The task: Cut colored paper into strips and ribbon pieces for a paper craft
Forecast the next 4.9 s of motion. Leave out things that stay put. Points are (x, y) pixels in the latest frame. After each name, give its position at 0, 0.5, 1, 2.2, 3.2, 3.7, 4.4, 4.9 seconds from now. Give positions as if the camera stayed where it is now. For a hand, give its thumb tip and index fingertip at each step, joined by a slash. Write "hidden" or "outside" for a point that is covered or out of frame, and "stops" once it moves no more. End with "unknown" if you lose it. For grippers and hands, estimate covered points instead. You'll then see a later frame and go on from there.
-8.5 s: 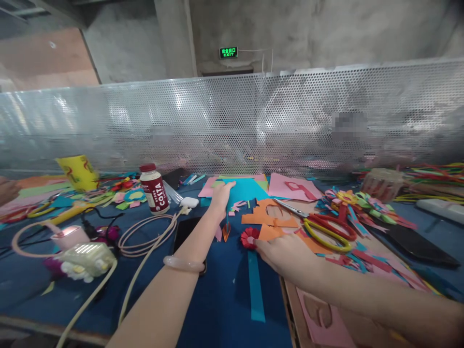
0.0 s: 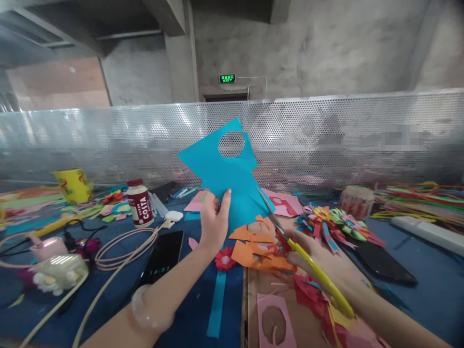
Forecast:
blue paper sheet with round hole: (227, 174) (228, 174) (227, 173) (227, 175) (227, 176) (227, 176) (229, 180) (234, 181)
left hand: (230, 192)/(220, 210) (230, 192)/(221, 209) (229, 193)/(220, 210) (230, 192)/(221, 210) (231, 192)/(226, 206) (231, 192)/(225, 206) (231, 191)/(227, 203) (236, 193)/(232, 204)

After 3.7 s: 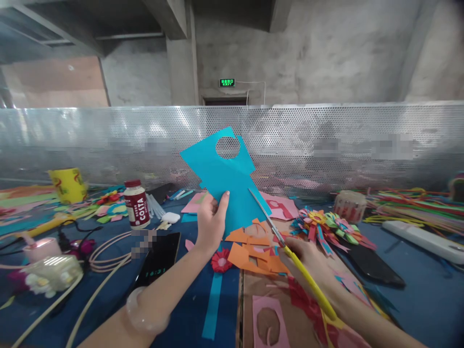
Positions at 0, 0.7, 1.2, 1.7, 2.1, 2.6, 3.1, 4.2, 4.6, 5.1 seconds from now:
blue paper sheet with round hole: (225, 179) (228, 183) (232, 184) (233, 184) (234, 184) (234, 187) (237, 185) (211, 179) (212, 196) (225, 208)
scissors with yellow and red handles: (286, 249) (280, 246) (281, 245) (283, 245) (280, 247) (281, 247) (283, 245) (277, 255) (292, 246) (295, 246)
left hand: (229, 195)/(223, 208) (229, 194)/(224, 206) (234, 196)/(229, 207) (235, 197)/(227, 210) (234, 197)/(232, 205) (235, 198)/(232, 206) (238, 200)/(238, 204) (209, 186)/(211, 184) (208, 200)/(213, 193) (219, 213)/(225, 206)
right hand: (280, 253)/(286, 263) (270, 253)/(271, 256) (272, 248)/(273, 252) (275, 244)/(275, 254) (270, 249)/(275, 257) (271, 251)/(273, 254) (274, 246)/(272, 249) (276, 269)/(281, 265) (288, 256)/(296, 262) (288, 257)/(297, 263)

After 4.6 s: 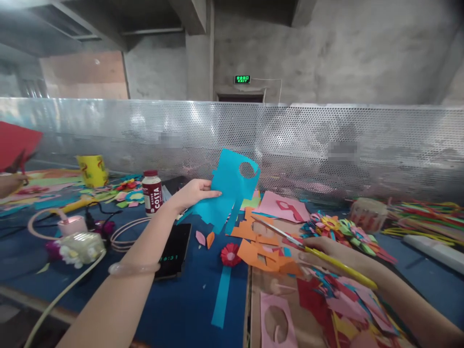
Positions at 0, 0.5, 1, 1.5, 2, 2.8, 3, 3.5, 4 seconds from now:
blue paper sheet with round hole: (226, 189) (239, 202) (241, 203) (244, 205) (247, 207) (246, 206) (246, 206) (244, 207) (232, 195)
left hand: (222, 194)/(226, 187) (233, 206)/(238, 201) (235, 207)/(239, 203) (239, 209)/(241, 206) (242, 212)/(243, 211) (242, 212)/(241, 211) (241, 212)/(243, 210) (241, 212)/(243, 210) (230, 199)/(234, 193)
right hand: (299, 257)/(307, 264) (299, 258)/(308, 265) (297, 258)/(306, 264) (299, 259)/(308, 269) (299, 257)/(307, 264) (299, 256)/(307, 264) (299, 255)/(308, 266) (297, 255)/(309, 266) (307, 248)/(310, 253)

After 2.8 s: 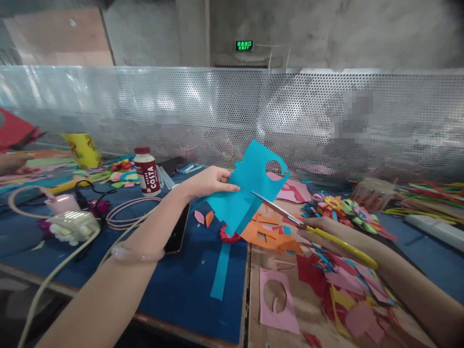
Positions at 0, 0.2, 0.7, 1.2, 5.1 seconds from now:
blue paper sheet with round hole: (245, 187) (245, 186) (244, 186) (232, 164) (197, 174)
scissors with yellow and red handles: (306, 227) (306, 227) (305, 227) (311, 221) (346, 192)
left hand: (241, 190)/(240, 190) (240, 190)/(242, 188) (240, 190)/(242, 188) (228, 176)/(233, 171) unknown
right hand: (300, 234)/(307, 242) (299, 233)/(308, 244) (298, 233)/(309, 244) (307, 227)/(310, 232) (241, 177)/(243, 174)

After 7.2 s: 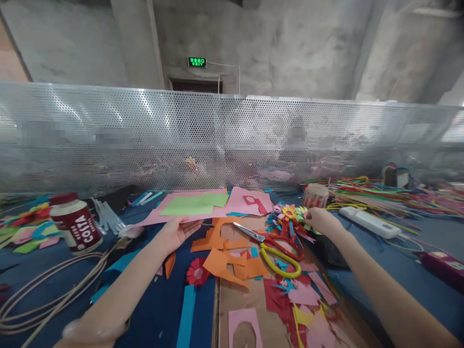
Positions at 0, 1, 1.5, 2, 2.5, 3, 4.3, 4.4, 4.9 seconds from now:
large pink paper sheet: (181, 213) (180, 214) (177, 212) (167, 204) (183, 202) (192, 208) (210, 195) (205, 203) (205, 206)
light green paper piece: (193, 204) (194, 205) (195, 203) (198, 196) (207, 195) stops
green paper flower rosette: (303, 216) (284, 211) stops
left hand: (190, 221)/(193, 214) (185, 222)/(188, 214) (184, 226)/(188, 215) (180, 216)/(181, 210) (198, 202)/(200, 203) (195, 205)/(196, 205) (187, 224)/(181, 201) (184, 226)/(185, 207) (174, 224)/(181, 207)
right hand: (305, 220)/(309, 223) (293, 209)/(290, 208) (288, 220)/(289, 214) (291, 218)/(288, 214) (291, 214)/(287, 207) (254, 214)/(251, 213) (243, 181)/(241, 181) (235, 190)/(235, 187) (236, 225)/(234, 219)

